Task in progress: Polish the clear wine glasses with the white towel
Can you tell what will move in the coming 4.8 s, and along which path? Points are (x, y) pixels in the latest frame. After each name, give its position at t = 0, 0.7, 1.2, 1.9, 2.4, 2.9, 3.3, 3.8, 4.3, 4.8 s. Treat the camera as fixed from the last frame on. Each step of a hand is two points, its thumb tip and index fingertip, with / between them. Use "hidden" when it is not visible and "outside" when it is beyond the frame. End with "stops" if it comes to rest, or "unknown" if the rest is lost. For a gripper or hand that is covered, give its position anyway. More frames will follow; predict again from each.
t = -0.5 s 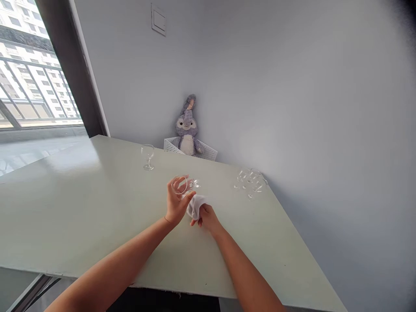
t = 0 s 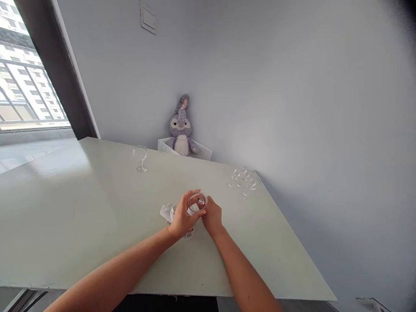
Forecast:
white towel: (172, 215) (172, 215) (172, 215) (182, 211) (197, 213) (188, 219) (184, 216) (185, 216) (182, 218) (181, 223)
clear wine glass: (198, 203) (237, 182) (235, 185) stops
clear wine glass: (140, 159) (140, 159) (140, 159) (137, 160) (165, 170) (174, 198) (176, 201) (185, 202) (185, 203) (183, 205)
left hand: (202, 211)/(195, 192) (194, 205)/(196, 199) (188, 195)/(190, 192) (147, 163)/(132, 161) (171, 173)/(163, 161) (187, 199)/(188, 184) (185, 203)/(190, 189) (187, 198)/(193, 192) (183, 204)/(188, 197) (181, 204)/(184, 200)
right hand: (201, 203)/(198, 202) (234, 190)/(232, 192) (228, 195)/(229, 196) (203, 198)/(198, 201) (218, 193)/(212, 191) (200, 201)/(193, 197) (190, 209)/(188, 199) (199, 201)/(194, 200) (192, 206)/(188, 205) (189, 210)/(186, 208)

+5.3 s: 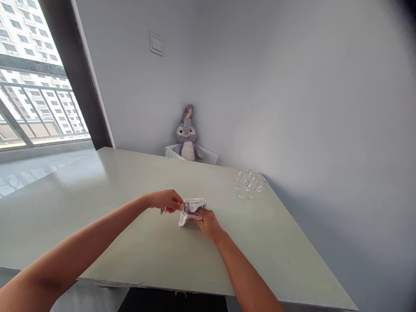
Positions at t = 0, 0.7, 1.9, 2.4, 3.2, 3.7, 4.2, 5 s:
white towel: (192, 211) (193, 200) (207, 204) (198, 208) (195, 208) (185, 223) (195, 228) (195, 228)
clear wine glass: (180, 206) (185, 202) (208, 189) (190, 196) (183, 197) (175, 186) (205, 200) (253, 195)
left hand: (184, 209)/(181, 213) (182, 202)/(182, 206) (205, 209)/(206, 190) (194, 197)/(198, 196) (191, 198)/(185, 192) (185, 192)/(178, 184) (202, 216)/(198, 193) (197, 227)/(204, 205)
right hand: (192, 217)/(188, 215) (191, 216)/(188, 200) (207, 201)/(203, 200) (198, 204)/(196, 207) (195, 204)/(192, 205) (193, 211)/(192, 215) (201, 205)/(199, 204) (251, 199)/(251, 200)

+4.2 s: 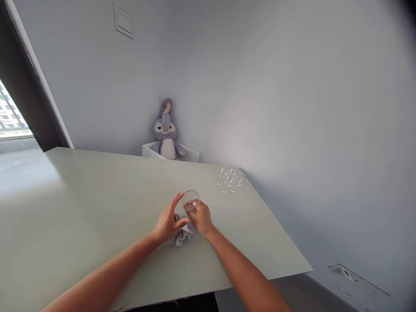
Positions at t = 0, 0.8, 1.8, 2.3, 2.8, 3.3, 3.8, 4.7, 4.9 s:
white towel: (183, 232) (183, 232) (187, 226) (191, 219) (197, 201) (141, 173) outside (167, 227) (199, 231)
clear wine glass: (192, 202) (234, 190) stops
left hand: (190, 219)/(184, 195) (184, 231)/(190, 206) (185, 199)/(182, 200) (179, 223)/(185, 216) (208, 206)/(203, 195) (153, 175)/(149, 170) (18, 193)/outside (182, 241)/(181, 218) (215, 240)/(211, 221)
right hand: (188, 207)/(184, 206) (233, 194)/(233, 194) (203, 202)/(204, 211) (219, 233)/(211, 228) (224, 242)/(218, 242) (225, 243)/(221, 241) (225, 243)/(221, 242) (227, 243)/(222, 241) (229, 242)/(224, 239)

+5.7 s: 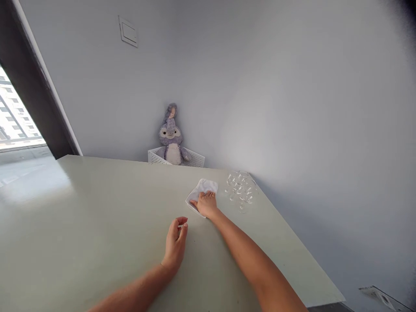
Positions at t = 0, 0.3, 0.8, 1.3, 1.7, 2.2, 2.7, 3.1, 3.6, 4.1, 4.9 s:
white towel: (202, 196) (213, 178) (210, 178) (210, 237) (284, 240) (232, 263) stops
clear wine glass: (231, 190) (231, 190) (231, 190) (231, 190) (231, 190) (231, 190) (231, 190) (231, 190) (224, 192) (194, 203) (158, 199)
clear wine glass: (243, 196) (243, 196) (243, 196) (243, 196) (243, 196) (243, 196) (239, 197) (215, 201) (185, 188) (128, 181) (127, 180)
left hand: (186, 223)/(187, 221) (185, 222)/(187, 223) (185, 219)/(187, 221) (186, 220)/(187, 219) (187, 221)/(187, 220) (187, 221)/(187, 220) (189, 222)/(189, 220) (209, 212)/(206, 202) (188, 196)/(186, 192) (134, 184)/(128, 177) (164, 208)/(161, 201)
right hand: (191, 200)/(203, 193) (202, 178)/(212, 177) (202, 180)/(210, 176) (209, 264)/(207, 234) (274, 243)/(280, 233) (241, 247)/(236, 232) (234, 206)/(235, 204) (235, 202)/(234, 195) (218, 194)/(219, 193) (186, 209)/(186, 205) (218, 193)/(225, 186)

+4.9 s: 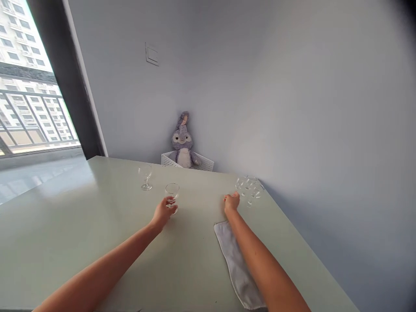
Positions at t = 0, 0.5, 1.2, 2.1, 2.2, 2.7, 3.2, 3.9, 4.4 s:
clear wine glass: (172, 197) (147, 196) (131, 179) stops
clear wine glass: (240, 189) (228, 190) (201, 203) (177, 211) (177, 211) (157, 204) (127, 188) stops
clear wine glass: (252, 194) (252, 194) (252, 194) (252, 194) (252, 194) (243, 198) (209, 205) (174, 208) (172, 201)
left hand: (177, 206)/(175, 199) (154, 198)/(152, 196) (136, 182)/(135, 181) (176, 215)/(173, 204) (178, 215)/(175, 204) (160, 205)/(159, 200) (133, 191)/(133, 188) (174, 232)/(170, 227) (174, 208)/(175, 206)
right hand: (227, 195)/(234, 189) (222, 191)/(223, 189) (196, 207)/(196, 205) (235, 202)/(238, 200) (248, 200)/(252, 200) (234, 199)/(237, 199) (203, 210)/(204, 206) (194, 216)/(190, 207) (241, 200)/(242, 199)

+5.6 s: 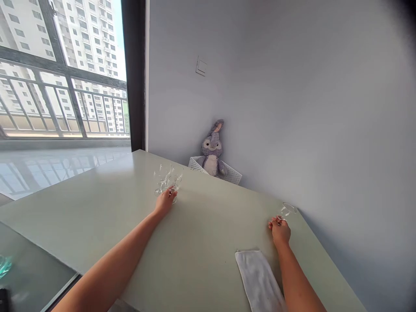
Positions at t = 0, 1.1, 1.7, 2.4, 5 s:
white towel: (259, 281) (259, 281) (259, 281) (259, 281) (306, 244)
clear wine glass: (284, 214) (265, 210) (200, 206) (167, 194) (161, 191)
left hand: (175, 192)/(176, 192) (174, 194)/(173, 190) (198, 215)/(199, 214) (171, 197)/(169, 196) (150, 197)/(146, 190)
right hand: (271, 218)/(274, 217) (256, 210)/(257, 210) (196, 216)/(197, 205) (281, 282)/(272, 275) (298, 234)/(302, 231)

